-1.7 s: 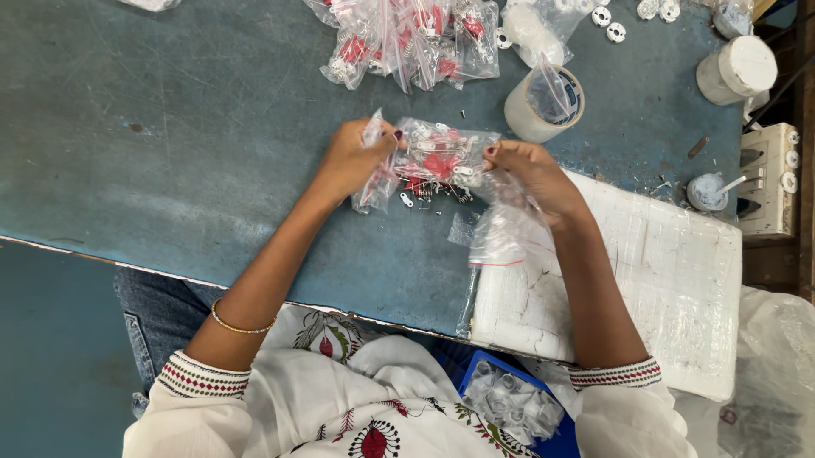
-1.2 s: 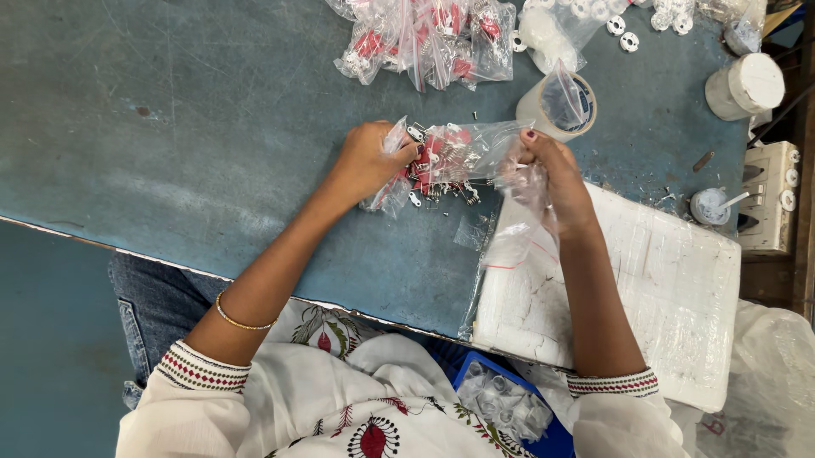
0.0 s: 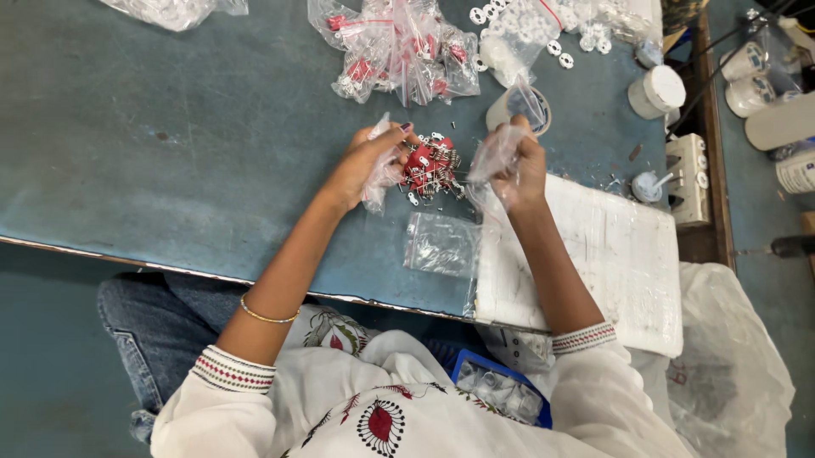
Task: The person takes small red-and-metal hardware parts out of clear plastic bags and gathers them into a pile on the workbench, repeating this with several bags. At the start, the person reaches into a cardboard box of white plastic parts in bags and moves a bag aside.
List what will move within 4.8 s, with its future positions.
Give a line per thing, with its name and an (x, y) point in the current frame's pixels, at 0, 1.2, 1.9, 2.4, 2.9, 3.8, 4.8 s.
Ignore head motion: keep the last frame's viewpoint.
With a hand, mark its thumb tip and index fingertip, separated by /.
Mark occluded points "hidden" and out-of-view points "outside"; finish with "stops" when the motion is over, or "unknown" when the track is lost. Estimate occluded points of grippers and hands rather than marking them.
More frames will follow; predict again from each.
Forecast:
crumpled wad of empty plastic bags: (379, 163) (239, 212) (269, 222) (293, 225) (280, 190) (260, 188) (301, 194)
heap of filled hardware bags: (397, 48) (397, 48) (397, 48) (397, 48) (397, 48) (275, 52) (265, 76)
clear zip bag of hardware parts: hidden hidden hidden hidden hidden (243, 103) (189, 123)
left hand: (410, 135)/(416, 144) (241, 194)/(281, 172) (217, 210)/(279, 168) (280, 213)/(306, 193) (267, 153)/(282, 178) (228, 142)/(250, 168) (266, 165)/(338, 151)
right hand: (511, 133)/(517, 134) (258, 246)/(248, 220) (258, 212)/(263, 192) (294, 185)/(329, 133) (353, 99)/(382, 50) (248, 70)/(281, 23) (300, 212)/(282, 185)

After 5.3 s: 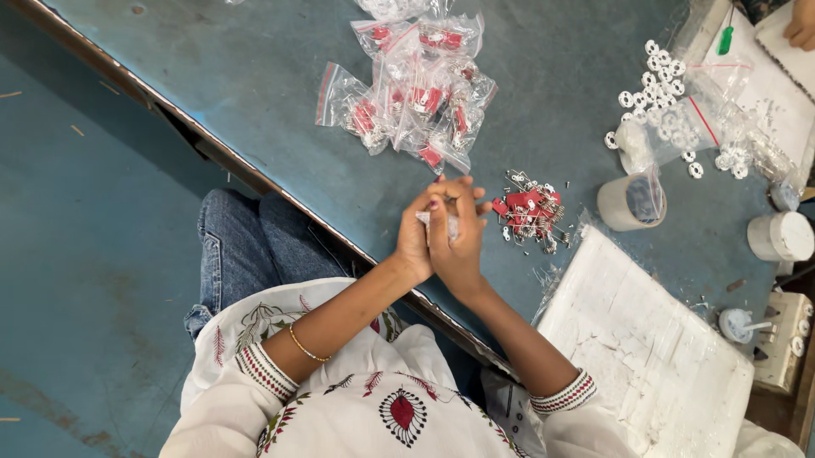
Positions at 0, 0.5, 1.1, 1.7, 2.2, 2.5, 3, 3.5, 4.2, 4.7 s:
crumpled wad of empty plastic bags: (437, 225) (432, 211) (426, 195) (286, 108) (449, 251) (450, 248) (500, 222) (541, 165) (520, 168) (512, 162)
clear zip bag of hardware parts: (353, 109) (353, 109) (353, 109) (355, 120) (437, 233) (457, 234) (526, 233) (596, 191) (582, 203) (578, 204)
left hand: (436, 179)/(471, 174) (439, 187)/(467, 182) (445, 178)/(442, 190) (317, 121)/(321, 120) (467, 260)/(459, 263) (468, 249)/(465, 256) (528, 235)/(509, 225) (560, 189)/(564, 174) (538, 175)/(536, 159) (531, 171)/(525, 165)
right hand: (434, 207)/(435, 196) (452, 187)/(459, 146) (468, 197)/(465, 169) (433, 195)/(422, 193) (470, 249)/(456, 256) (486, 247)/(472, 253) (542, 239)/(514, 231) (627, 209)/(611, 199) (623, 207)/(606, 201) (616, 208)/(598, 211)

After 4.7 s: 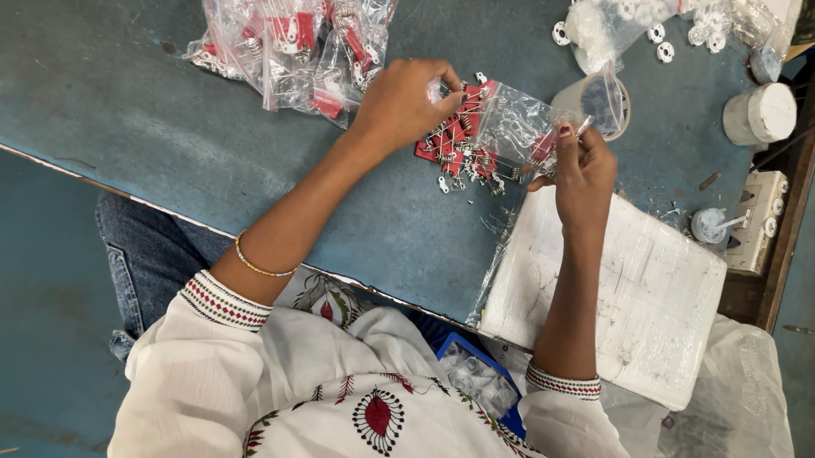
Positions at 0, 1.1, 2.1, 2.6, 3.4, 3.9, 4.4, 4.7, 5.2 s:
crumpled wad of empty plastic bags: (436, 90) (443, 93) hidden hidden (374, 195) (412, 229) (410, 221) (394, 203) (397, 198)
clear zip bag of hardware parts: (525, 127) (522, 130) (593, 191) (558, 183) (489, 259) (483, 260) (469, 262) (485, 259) (479, 252)
clear zip bag of hardware parts: (346, 66) (346, 66) (346, 66) (360, 60) (405, 199) (423, 210) (442, 229) (450, 200) (442, 204)
right hand: (567, 126)/(549, 132) (576, 131)/(580, 137) (632, 134)/(603, 129) (571, 159)/(593, 144) (462, 219)/(445, 218) (452, 206)/(450, 221) (467, 217)/(467, 229) (487, 223)/(491, 238) (488, 209)/(488, 224)

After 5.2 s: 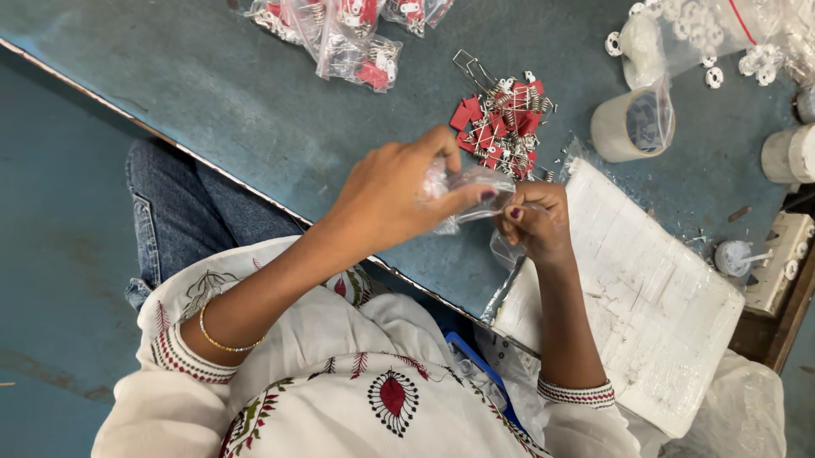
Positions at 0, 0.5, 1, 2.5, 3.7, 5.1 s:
crumpled wad of empty plastic bags: (436, 183) (525, 99) (493, 61) (467, 81) (471, 80) (520, 172)
clear zip bag of hardware parts: (506, 248) (518, 245) (537, 214) hidden hidden hidden
clear zip bag of hardware parts: (474, 197) (558, 145) (515, 81) (522, 129) (572, 123) (573, 210)
left hand: (479, 192)/(447, 169) (560, 130)/(548, 118) (523, 84)/(523, 83) (486, 103)/(474, 96) (481, 99)/(477, 95) (564, 184)/(539, 180)
right hand: (517, 209)/(514, 224) (574, 164)/(512, 158) (550, 143)/(530, 146) (567, 144)/(558, 153) (615, 141)/(608, 155) (608, 170)/(587, 164)

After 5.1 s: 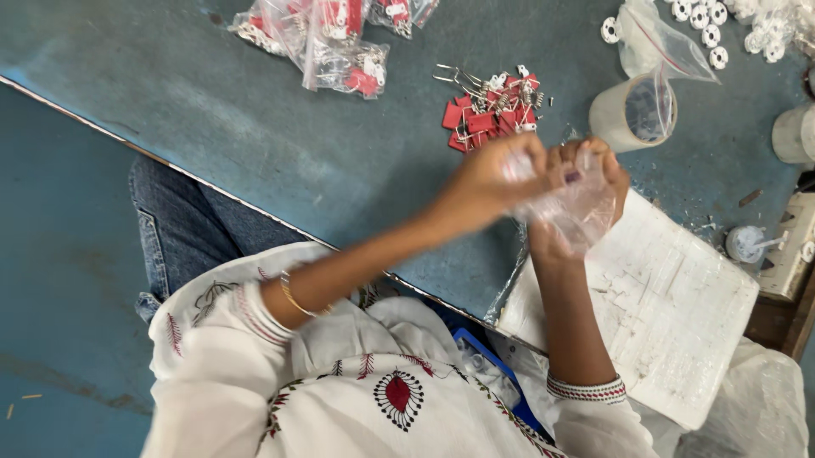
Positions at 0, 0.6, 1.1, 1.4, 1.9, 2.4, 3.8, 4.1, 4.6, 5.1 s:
crumpled wad of empty plastic bags: (518, 169) (537, 202) (475, 162) (323, 116) (213, 93) (366, 175) (447, 180) (504, 54) (447, 53) (451, 59)
clear zip bag of hardware parts: (576, 204) (542, 205) hidden hidden hidden hidden hidden hidden hidden hidden
clear zip bag of hardware parts: (346, 67) (346, 67) (346, 67) (346, 67) (387, 119) (438, 184) (488, 179) (522, 140) (543, 114) (544, 110)
left hand: (563, 180)/(538, 176) (517, 168)/(534, 149) (485, 164)/(491, 133) (345, 90)/(340, 95) (257, 84)/(264, 55) (387, 174)/(387, 163) (476, 199)/(457, 175) (523, 97)/(504, 100) (476, 64)/(458, 80) (475, 72)/(455, 88)
right hand: (609, 162)/(587, 157) (545, 173)/(551, 177) (468, 172)/(502, 128) (370, 174)/(382, 88) (417, 107)/(419, 112) (472, 171)/(471, 174) (490, 179)/(462, 172) (564, 127)/(504, 126) (598, 125)/(574, 132) (598, 116)/(589, 131)

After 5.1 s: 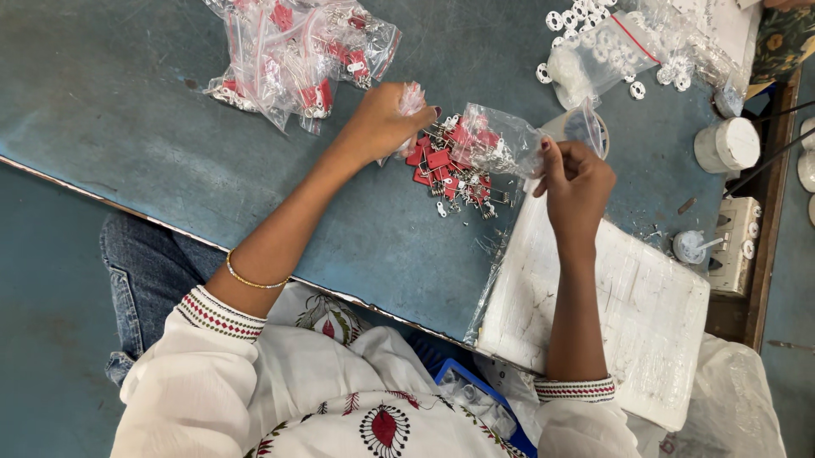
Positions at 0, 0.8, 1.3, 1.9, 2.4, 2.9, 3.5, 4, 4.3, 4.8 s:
crumpled wad of empty plastic bags: (411, 102) (410, 99) (486, 157) (215, 26) (219, 83) (353, 221) (352, 240) (339, 235) (347, 232) (365, 235)
clear zip bag of hardware parts: (499, 141) (533, 147) (518, 162) hidden hidden hidden hidden hidden hidden hidden
clear zip bag of hardware parts: hidden hidden (255, 82) (268, 81) (259, 141) (380, 255) (369, 269) (359, 267) (369, 262) (396, 214)
left hand: (434, 112)/(417, 127) (432, 111)/(413, 128) (508, 176)/(511, 155) (263, 45)/(241, 30) (264, 113)/(271, 101) (386, 233)/(378, 241) (384, 262)/(382, 264) (359, 251)/(364, 254) (372, 247)/(372, 255) (383, 244)/(371, 224)
right hand: (546, 142)/(541, 156) (580, 144)/(578, 143) (540, 159)/(538, 151) (485, 175)/(480, 151) (457, 198)/(446, 190) (410, 231)/(402, 243) (391, 241)/(388, 261) (396, 247)/(392, 258) (399, 239)/(392, 257) (418, 244)/(427, 237)

